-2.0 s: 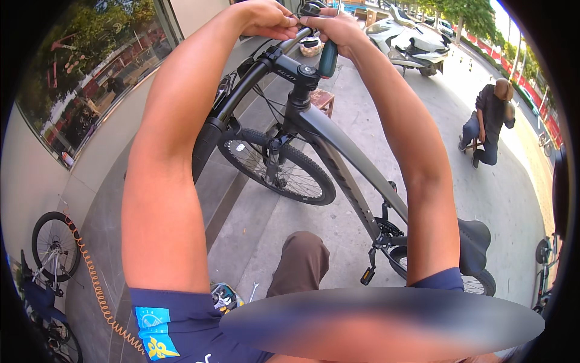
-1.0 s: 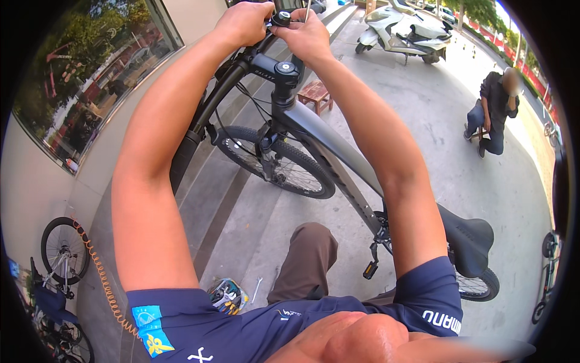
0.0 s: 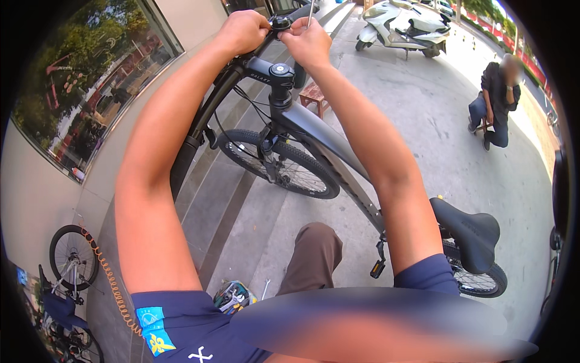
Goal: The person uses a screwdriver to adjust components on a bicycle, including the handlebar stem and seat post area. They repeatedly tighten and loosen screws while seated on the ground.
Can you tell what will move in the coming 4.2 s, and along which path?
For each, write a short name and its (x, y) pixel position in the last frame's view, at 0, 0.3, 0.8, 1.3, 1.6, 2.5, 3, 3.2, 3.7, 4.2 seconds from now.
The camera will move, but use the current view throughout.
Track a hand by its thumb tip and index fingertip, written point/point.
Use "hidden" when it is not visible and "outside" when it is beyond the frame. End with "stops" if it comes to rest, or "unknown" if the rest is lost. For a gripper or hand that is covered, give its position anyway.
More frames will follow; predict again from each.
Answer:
green and orange screwdriver: (307, 38) (308, 39) (365, 103) (358, 89) (340, 68) (311, 45) (316, 44) (319, 44) (315, 72) (316, 74)
left hand: (264, 28)/(268, 25) (269, 24)/(273, 13) (277, 31)/(286, 6) (278, 35)/(293, 19) (279, 33)/(291, 21) (281, 35)/(286, 26) stops
right hand: (278, 34)/(295, 29) (281, 30)/(295, 26) (352, 101)/(351, 104) (345, 78)/(342, 84) (322, 55)/(318, 52) (288, 38)/(290, 37) (286, 34)/(297, 32) (300, 26)/(302, 35) (311, 63)/(306, 59) (309, 66)/(305, 63)

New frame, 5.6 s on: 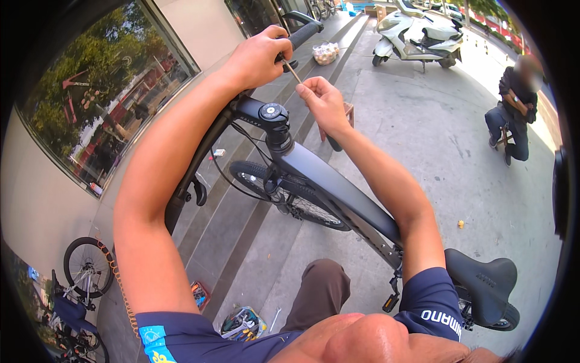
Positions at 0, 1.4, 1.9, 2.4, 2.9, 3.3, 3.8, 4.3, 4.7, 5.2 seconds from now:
green and orange screwdriver: (312, 103) (305, 106) (306, 107) (306, 107) (304, 109) (303, 110) (302, 113) (305, 130) (313, 147) (320, 160)
black bicycle bell: hidden hidden hidden hidden hidden hidden hidden (277, 59) (273, 71) (277, 78)
left hand: (278, 61)/(284, 55) (278, 61)/(284, 56) (277, 62)/(285, 57) (278, 63)/(285, 59) (277, 62)/(285, 59) (281, 68)/(287, 61) (283, 68)/(282, 64) (284, 77)/(285, 38) (283, 81)/(270, 55) (289, 86)/(275, 66)
right hand: (299, 85)/(298, 88) (292, 75)/(289, 84) (289, 73)/(287, 82) (289, 74)/(289, 85) (290, 73)/(285, 83) (299, 67)/(283, 81) (316, 130)/(304, 130) (327, 141)/(316, 137) (328, 139)/(319, 141) (334, 149)/(319, 156)

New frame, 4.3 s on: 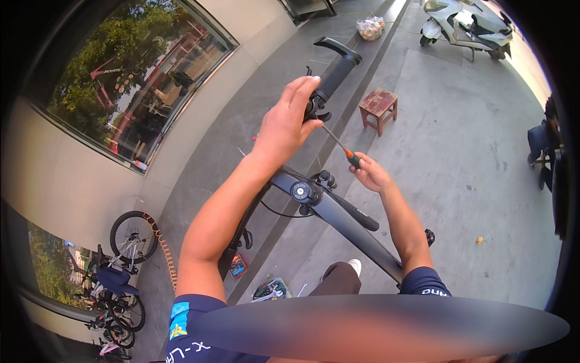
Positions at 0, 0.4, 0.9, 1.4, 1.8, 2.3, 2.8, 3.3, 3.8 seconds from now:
green and orange screwdriver: (342, 146) (348, 164) (353, 176) (349, 177) (350, 174) (355, 175) (356, 177) (358, 173) (357, 167)
black bicycle bell: (312, 108) (315, 146) (323, 162) (322, 165) (321, 166) (321, 167) (321, 166) (325, 167) (331, 167)
left hand: (319, 124)/(319, 85) (317, 131)/(304, 102) (323, 136)/(310, 113) (323, 136)/(319, 112) stops
right hand: (361, 160)/(352, 153) (363, 157)/(354, 157) (367, 167)/(353, 170) (362, 169)/(351, 172) (366, 163)/(353, 165) (370, 168)/(358, 168) (370, 171)/(359, 169) (371, 157)/(361, 165) (362, 152)/(353, 165)

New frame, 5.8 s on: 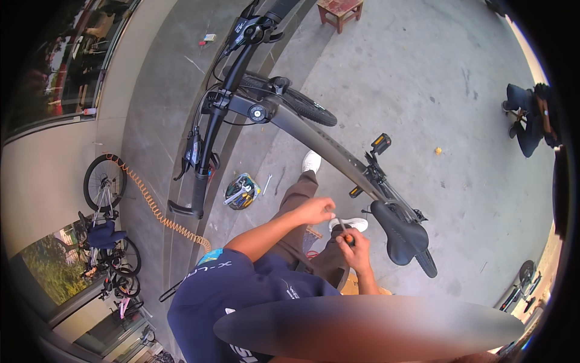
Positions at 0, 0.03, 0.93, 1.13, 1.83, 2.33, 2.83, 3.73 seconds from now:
green and orange screwdriver: (345, 231) (341, 234) (359, 209) (362, 208) (354, 202) (329, 186) (283, 163) (278, 184)
left hand: (333, 217)/(332, 206) (331, 225)/(331, 215) (347, 224)/(357, 217) (353, 227)/(359, 218) (358, 222)/(362, 216) (341, 206)/(345, 200) (289, 172)/(285, 170) (278, 184)/(275, 186)
right hand: (340, 237)/(345, 235) (339, 239)/(344, 237) (353, 218)/(357, 216) (355, 218)/(360, 212) (353, 219)/(359, 217) (370, 241)/(380, 242) (376, 247)/(381, 245) (378, 246)/(380, 244)

